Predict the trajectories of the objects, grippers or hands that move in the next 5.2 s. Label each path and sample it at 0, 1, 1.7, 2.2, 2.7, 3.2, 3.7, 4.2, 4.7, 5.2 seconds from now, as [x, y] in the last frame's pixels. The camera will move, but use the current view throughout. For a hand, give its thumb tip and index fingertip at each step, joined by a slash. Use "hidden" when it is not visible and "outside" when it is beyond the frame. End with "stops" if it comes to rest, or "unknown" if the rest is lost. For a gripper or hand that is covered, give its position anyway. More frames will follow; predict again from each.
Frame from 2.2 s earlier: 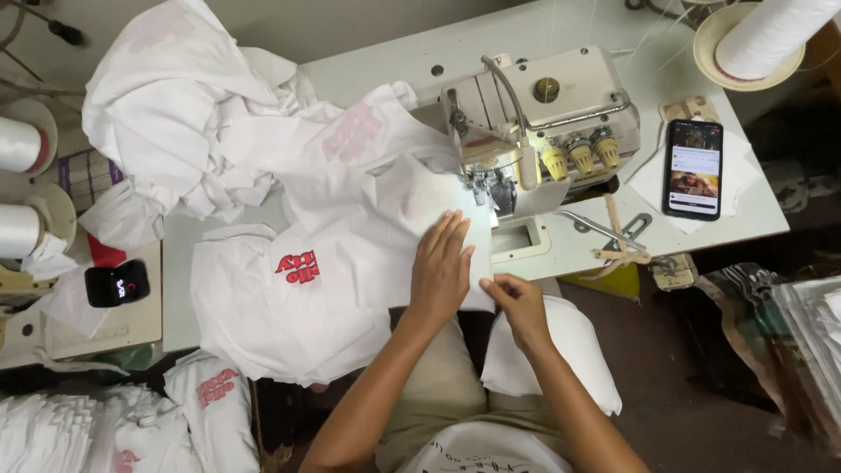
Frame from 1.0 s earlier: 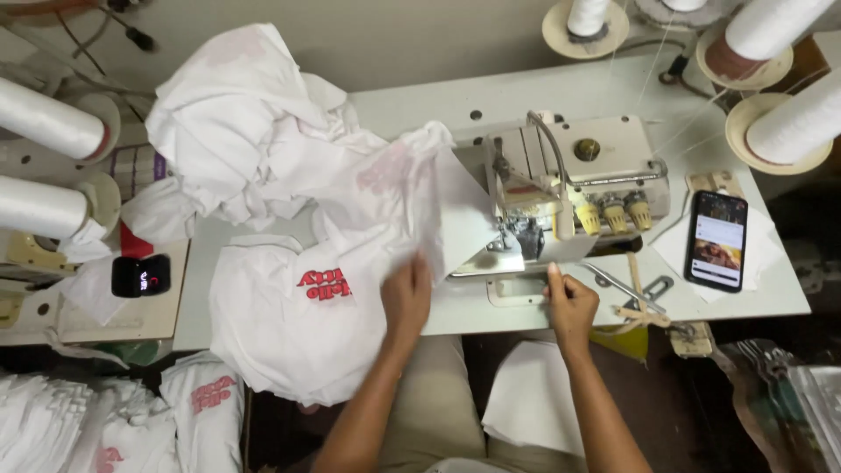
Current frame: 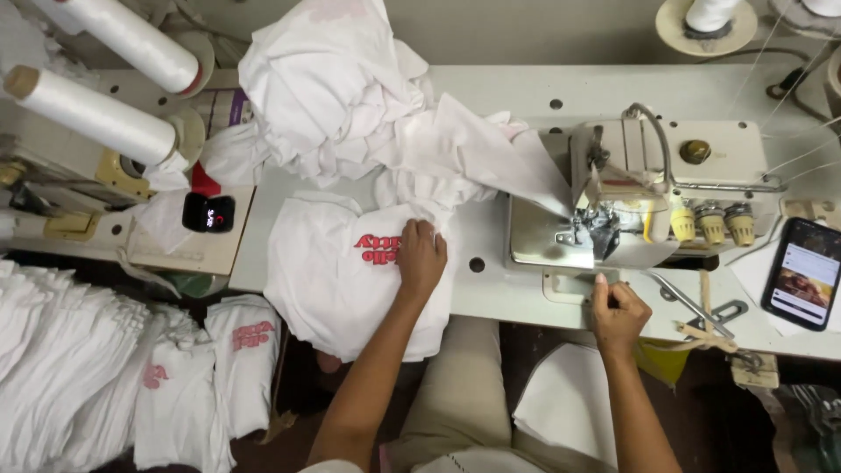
white Hello Kitty shirt panel: [361, 269] [467, 290] [475, 296] [475, 296] [475, 296] [483, 301] [493, 307] [553, 378] [526, 319] [497, 280]
plain white fabric panel: [565, 401] [565, 401] [593, 397] [595, 399] [629, 422] [524, 349] [532, 308] [593, 411] [562, 341] [526, 273]
left hand: [438, 237]/[430, 232] [562, 253]/[567, 229] [533, 417]/[534, 414] [534, 399]/[539, 400] [551, 340]/[560, 339] [560, 225]/[552, 224] [560, 243]/[552, 242] [480, 298]/[483, 289] [565, 196]/[571, 196] [577, 261]/[580, 243]
right hand: [600, 276]/[601, 305] [563, 341]/[567, 357] [625, 411]/[621, 406] [575, 441]/[577, 425] [676, 446]/[674, 429] [585, 345]/[588, 341] [578, 344]/[578, 338] [678, 416]/[685, 419] [622, 386]/[638, 380] [569, 293]/[566, 291]

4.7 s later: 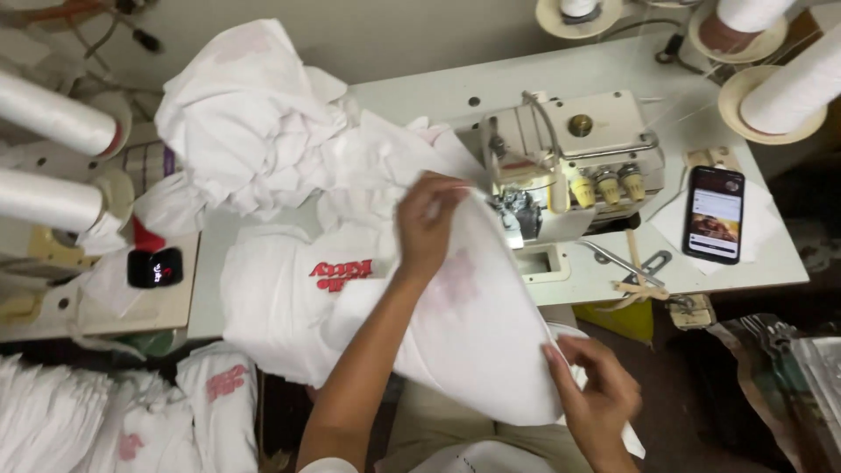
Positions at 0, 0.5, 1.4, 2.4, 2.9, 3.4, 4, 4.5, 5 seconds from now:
white Hello Kitty shirt panel: [460, 309] [441, 279] [465, 266] [406, 223] [408, 208] [418, 153] [405, 153] stops
plain white fabric panel: [473, 322] [456, 269] [474, 257] [414, 215] [413, 201] [421, 150] [409, 153] stops
white Hello Kitty shirt panel: [300, 300] [300, 300] [300, 300] [300, 300] [300, 300] [300, 300] [311, 300] [316, 309] [339, 304]
left hand: [463, 188]/[466, 188] [502, 245]/[503, 228] [457, 279]/[436, 262] [465, 162]/[445, 136] [428, 264]/[467, 289] [387, 142]/[371, 139] [384, 256]/[385, 254] [346, 275]/[345, 268] [431, 238]/[430, 232]
right hand: [550, 352]/[563, 344] [510, 276]/[508, 275] [509, 258]/[510, 259] [515, 233]/[521, 258] [534, 254]/[535, 279] [530, 255]/[535, 279] [534, 264]/[537, 286] [367, 313]/[371, 278] [442, 327]/[441, 326]

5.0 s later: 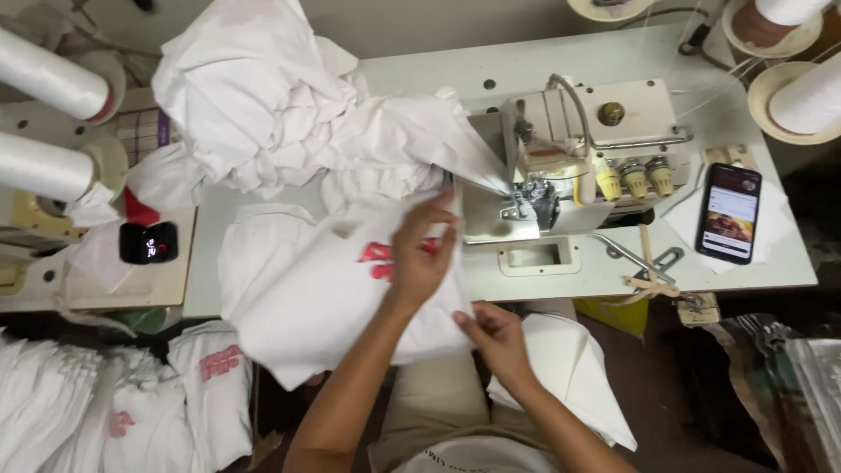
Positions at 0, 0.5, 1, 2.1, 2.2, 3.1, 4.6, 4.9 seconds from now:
white Hello Kitty shirt panel: [361, 292] [443, 289] [468, 281] [468, 281] [468, 281] [468, 281] [463, 299] [470, 325]
plain white fabric panel: [562, 374] [562, 374] [563, 365] [580, 367] [575, 370] [504, 377] [477, 294] [482, 322]
left hand: [455, 226]/[456, 221] [517, 219]/[519, 195] [513, 401]/[515, 392] [510, 371]/[523, 389] [505, 371]/[515, 385] [445, 295]/[453, 294] [516, 245]/[516, 224] [493, 267]/[495, 235]
right hand: [457, 318]/[456, 317] [539, 308]/[538, 309] [611, 381]/[612, 373] [610, 427]/[604, 392] [578, 425]/[579, 393] [563, 440]/[561, 432] [525, 306]/[523, 302] [544, 350]/[544, 341]

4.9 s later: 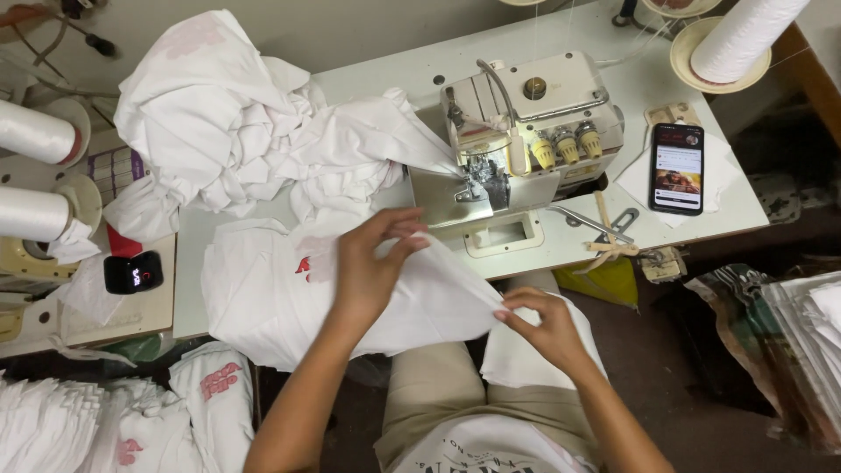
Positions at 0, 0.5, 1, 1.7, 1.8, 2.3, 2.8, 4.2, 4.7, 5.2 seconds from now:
white Hello Kitty shirt panel: [420, 300] [445, 329] [460, 285] [435, 244] [435, 242] [458, 243] [439, 237] [372, 193] [371, 137] [378, 136]
plain white fabric panel: [431, 296] [449, 336] [480, 280] [448, 244] [448, 243] [468, 243] [444, 235] [377, 186] [375, 133] [382, 135]
left hand: [425, 241]/[421, 211] [351, 266]/[328, 246] [386, 272]/[369, 257] [456, 183]/[448, 171] [456, 192]/[457, 191] [465, 195]/[465, 194] [425, 257]/[406, 242] [402, 237]/[447, 275] [311, 114]/[307, 105] [355, 230]/[358, 237]
right hand: [499, 317]/[498, 308] [543, 309]/[537, 300] [563, 306]/[564, 304] [493, 251]/[505, 237] [482, 241]/[485, 232] [506, 240]/[509, 237] [478, 232]/[481, 231] [530, 250]/[531, 276] [493, 283]/[500, 310] [447, 298]/[453, 317]

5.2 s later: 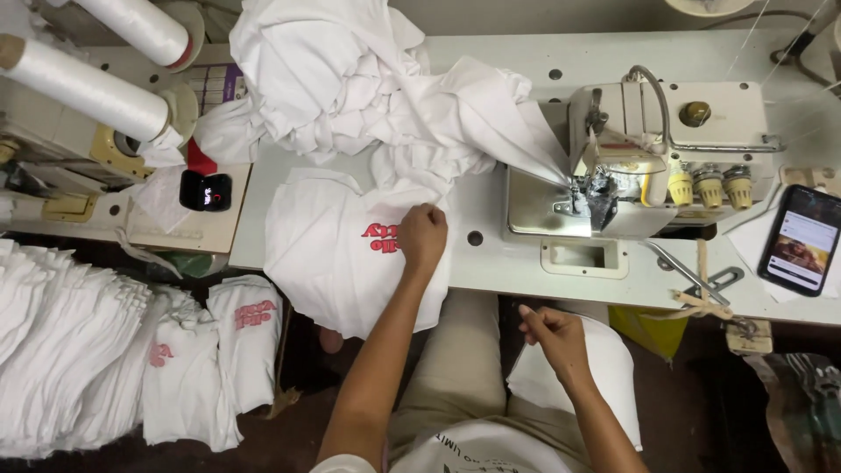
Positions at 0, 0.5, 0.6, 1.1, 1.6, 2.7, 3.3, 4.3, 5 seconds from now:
white Hello Kitty shirt panel: [357, 256] [353, 255] [354, 254] [380, 279] [494, 262] [568, 255] [568, 255] [568, 255] [517, 269]
plain white fabric panel: [572, 378] [572, 378] [572, 378] [572, 378] [572, 378] [595, 372] [601, 372] [543, 346] [521, 277]
left hand: [436, 212]/[435, 219] [447, 222]/[442, 221] [442, 220]/[441, 219] [398, 212]/[392, 214] [557, 220]/[565, 194] [530, 383]/[527, 376] [535, 379]/[541, 379] [548, 212]/[536, 212] [561, 206]/[549, 205]
right hand: [521, 310]/[522, 331] [450, 242]/[451, 199] [439, 246]/[450, 202] [407, 306]/[405, 309] [568, 315]/[579, 336] [587, 406]/[582, 394] [548, 415]/[544, 394] [599, 382]/[599, 347] [561, 299]/[561, 293]

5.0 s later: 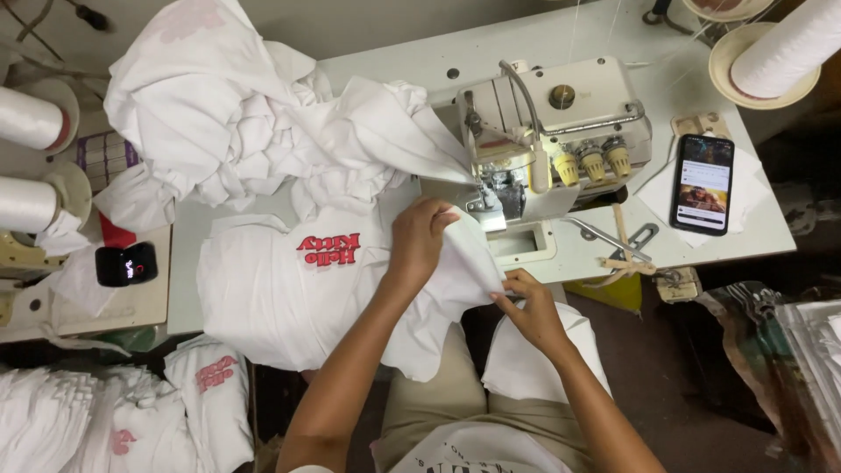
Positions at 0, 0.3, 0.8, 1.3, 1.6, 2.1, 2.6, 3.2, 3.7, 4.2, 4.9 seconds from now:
white Hello Kitty shirt panel: [434, 282] [425, 332] [443, 349] [440, 286] [442, 252] [462, 250] [443, 240] [408, 225] [390, 187] [380, 177] [369, 98]
plain white fabric panel: [444, 286] [438, 328] [460, 346] [447, 292] [455, 250] [472, 248] [449, 237] [414, 220] [397, 181] [387, 172] [375, 97]
left hand: [460, 212]/[451, 211] [372, 274]/[374, 275] [354, 301]/[354, 293] [448, 184]/[455, 184] [474, 216]/[475, 205] [468, 204]/[472, 187] [399, 253]/[386, 225] [477, 200]/[463, 170] [438, 140]/[417, 112] [375, 221]/[386, 235] [316, 49]/[299, 70]
right hand: [491, 297]/[490, 291] [530, 365]/[528, 356] [541, 363]/[545, 359] [524, 295]/[527, 282] [487, 255]/[487, 252] [512, 269]/[516, 264] [497, 254]/[498, 254] [499, 270]/[499, 274] [501, 217]/[506, 246] [507, 240]/[514, 262] [511, 235]/[519, 264]

